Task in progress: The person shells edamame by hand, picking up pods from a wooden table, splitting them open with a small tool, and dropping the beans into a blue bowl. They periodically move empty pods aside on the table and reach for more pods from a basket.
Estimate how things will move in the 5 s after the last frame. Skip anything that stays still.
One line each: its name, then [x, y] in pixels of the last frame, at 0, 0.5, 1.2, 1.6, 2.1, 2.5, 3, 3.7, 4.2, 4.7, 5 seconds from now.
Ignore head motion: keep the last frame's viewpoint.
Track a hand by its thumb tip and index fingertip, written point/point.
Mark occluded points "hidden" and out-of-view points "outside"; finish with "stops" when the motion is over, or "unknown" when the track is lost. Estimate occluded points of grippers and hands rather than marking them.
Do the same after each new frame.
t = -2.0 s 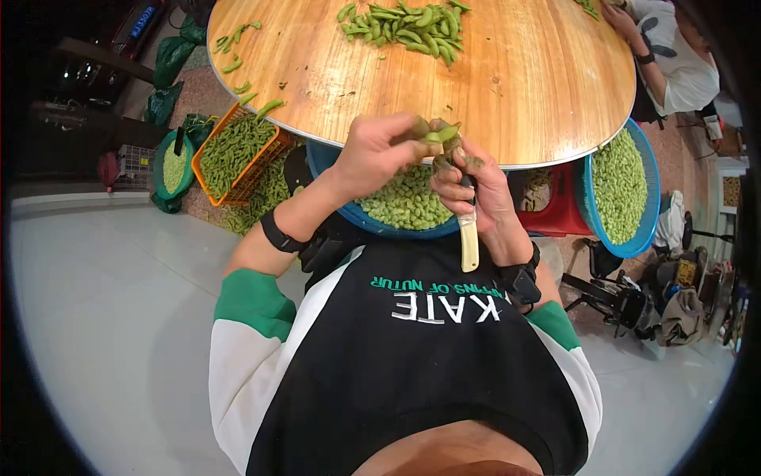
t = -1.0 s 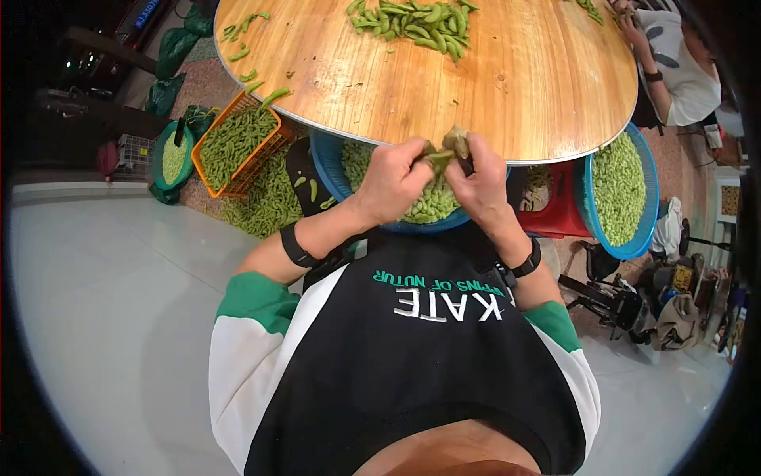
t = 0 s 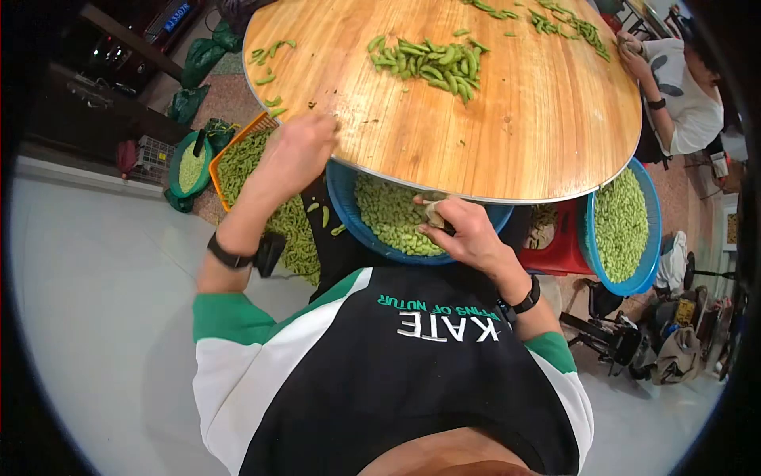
small knife with cream handle: [442, 223] [478, 231] [472, 228] [474, 232] [477, 240] [478, 247] [472, 233] [478, 240] [465, 230] [481, 208] [476, 208]
green edamame pod: hidden hidden [458, 154] [459, 158] [458, 169] [461, 170] [457, 167] [449, 180] hidden hidden hidden
left hand: [331, 137]/[328, 130] [403, 49]/[406, 43] [449, 163]/[450, 161] [448, 164]/[445, 162] [453, 173]/[452, 171] [445, 178]/[439, 172] [450, 157]/[454, 163] [443, 179]/[454, 172] [345, 144]/[347, 132] [371, 41]/[368, 37] [401, 66]/[404, 72]
right hand: [425, 231]/[440, 222] [470, 197]/[459, 174] [471, 177]/[455, 160] [474, 179]/[456, 164] [481, 180]/[468, 180] [481, 184]/[459, 163] [471, 185]/[457, 162] [466, 198]/[452, 183] [455, 189]/[441, 161] [483, 165]/[476, 143] [478, 159]/[465, 139]

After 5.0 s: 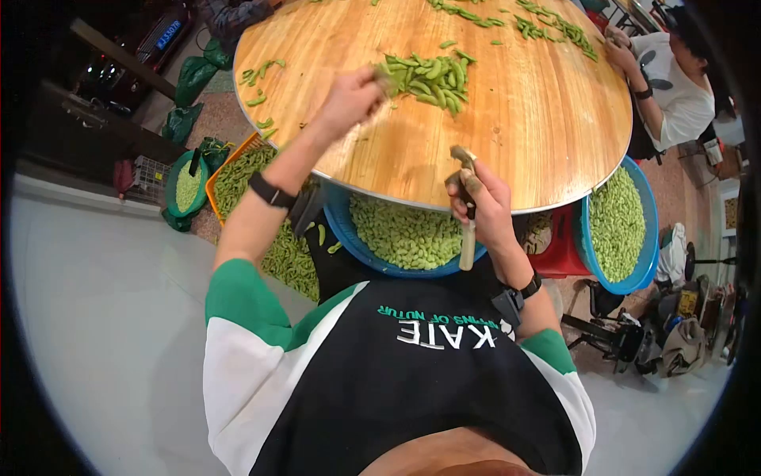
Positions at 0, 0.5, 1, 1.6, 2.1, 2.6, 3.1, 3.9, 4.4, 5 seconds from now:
small knife with cream handle: [468, 223] [464, 236] [469, 240] [466, 249] [467, 250] [457, 243] [448, 237] [478, 226] [470, 239] [472, 244]
green edamame pod: [388, 86] [449, 162] [451, 173] [448, 174] [451, 181] [439, 217] [318, 195] hidden hidden hidden
green edamame pod: hidden hidden hidden hidden hidden hidden hidden [468, 127] [461, 162] [457, 172]
left hand: [388, 84]/[391, 90] [435, 164]/[438, 171] [433, 163]/[443, 171] [438, 187]/[439, 173] [438, 191]/[440, 197] [425, 227]/[429, 221] [293, 178]/[299, 164] [458, 133]/[456, 129] [447, 165]/[448, 168] [439, 169]/[442, 175]
right hand: [468, 174]/[454, 154] [464, 183]/[444, 162] [468, 188]/[449, 173] [467, 186]/[444, 168] [452, 192]/[455, 171] [453, 218]/[452, 200] [450, 242]/[436, 225] [489, 170]/[472, 152] [476, 183]/[459, 161] [478, 187]/[459, 183]

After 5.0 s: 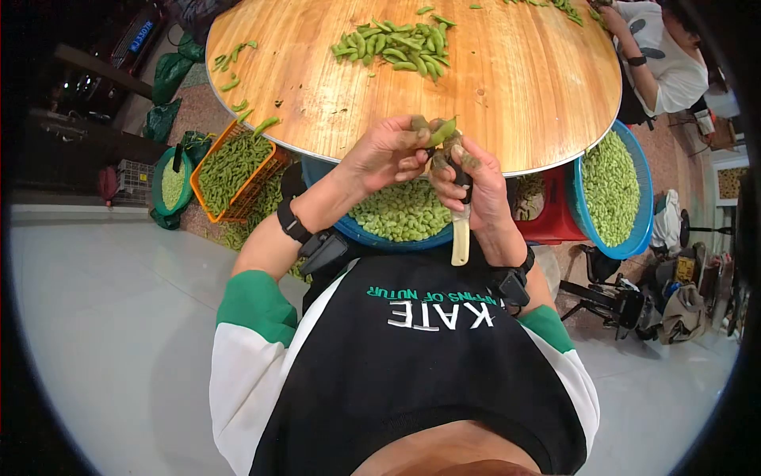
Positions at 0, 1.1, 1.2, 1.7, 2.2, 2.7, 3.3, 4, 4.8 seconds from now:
small knife with cream handle: [463, 209] [458, 203] [461, 197] [452, 197] [442, 196] [465, 209] [464, 194] [460, 205] [457, 206]
green edamame pod: [441, 133] [435, 141] [435, 143] [431, 167] hidden hidden hidden hidden hidden
green edamame pod: hidden hidden hidden hidden hidden hidden [427, 92] [438, 130] [436, 136]
left hand: [422, 133]/[426, 138] [420, 153]/[423, 154] [417, 161]/[417, 160] [416, 186]/[415, 183] [270, 166]/[275, 150] [421, 60]/[422, 57] [411, 99]/[410, 92] [429, 145]/[426, 137] [424, 143]/[427, 144]
right hand: [465, 148]/[445, 145] [442, 153]/[437, 140] [440, 151]/[448, 126] [446, 160]/[444, 146] [425, 199]/[432, 192] [447, 169]/[434, 149] [464, 135]/[449, 124] [459, 149]/[438, 138] [450, 155]/[435, 145]

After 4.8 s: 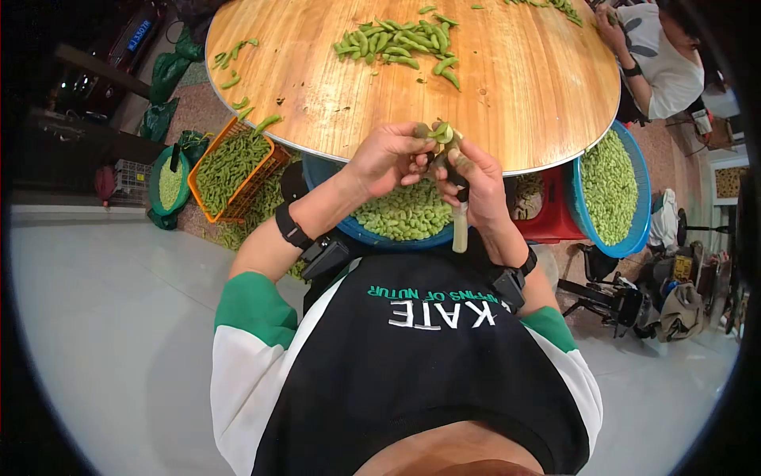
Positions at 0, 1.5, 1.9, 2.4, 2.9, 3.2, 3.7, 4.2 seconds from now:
green edamame pod: hidden hidden [435, 120] [437, 128] [440, 143] stops
left hand: [429, 141]/[432, 143] [341, 43]/[347, 34] [423, 137]/[425, 126] [424, 140]/[424, 134] [419, 141]/[426, 139] [422, 152]/[419, 140] [424, 137]/[431, 140] [428, 149]/[438, 142]
right hand: [455, 154]/[440, 144] [462, 151]/[446, 129] [455, 137]/[436, 132] [455, 149]/[439, 144] [463, 151]/[449, 154] [460, 152]/[446, 148] [451, 156]/[432, 140] [455, 156]/[436, 147]

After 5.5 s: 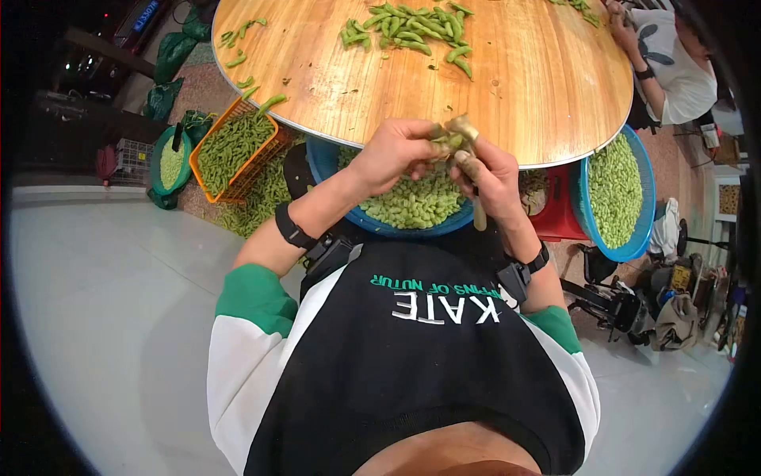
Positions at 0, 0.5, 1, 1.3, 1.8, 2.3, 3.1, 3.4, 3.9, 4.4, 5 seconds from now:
small knife with cream handle: [476, 198] [471, 199] [476, 199] [479, 199] [484, 177] [477, 169] [473, 190] [475, 195] [480, 202] [474, 201] [477, 164]
green edamame pod: hidden hidden hidden hidden hidden hidden [461, 107] [465, 114] [456, 123] [455, 120] [452, 159]
left hand: [442, 150]/[451, 149] [433, 152]/[445, 153] [429, 144]/[440, 138] [441, 147]/[449, 143] [279, 84]/[280, 72] [370, 15]/[365, 9] [442, 105]/[449, 109] [447, 110]/[449, 115] [452, 131]/[447, 120] [440, 130]/[444, 132] [436, 177]/[432, 173]
right hand: [456, 163]/[445, 137] [464, 145]/[456, 142] [448, 152]/[455, 144] [465, 145]/[466, 141] [476, 127]/[464, 113] [475, 122]/[467, 102] [476, 132]/[456, 105] [480, 135]/[458, 115] [481, 136]/[465, 130] [472, 143]/[457, 138] [460, 155]/[466, 142]

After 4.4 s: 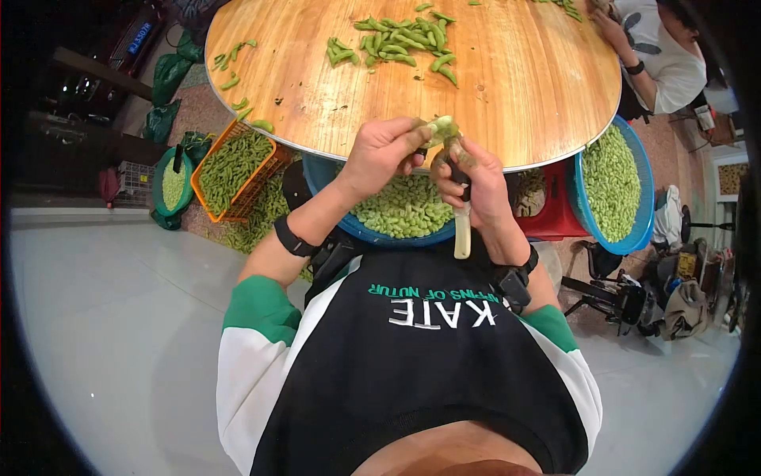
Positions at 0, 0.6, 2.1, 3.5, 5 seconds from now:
small knife with cream handle: [464, 206] [465, 169] [458, 185] [472, 209] [458, 168]
green edamame pod: [440, 129] [440, 167] hidden hidden hidden
green edamame pod: hidden hidden hidden [446, 138] [435, 161]
left hand: [425, 139]/[430, 141] [426, 185]/[421, 182] [403, 28]/[412, 23] [423, 133]/[439, 130] [420, 175]/[418, 175]
right hand: [457, 149]/[443, 146] [448, 162]/[453, 149] [442, 157]/[428, 141] [467, 150]/[446, 140] [444, 157]/[451, 147]

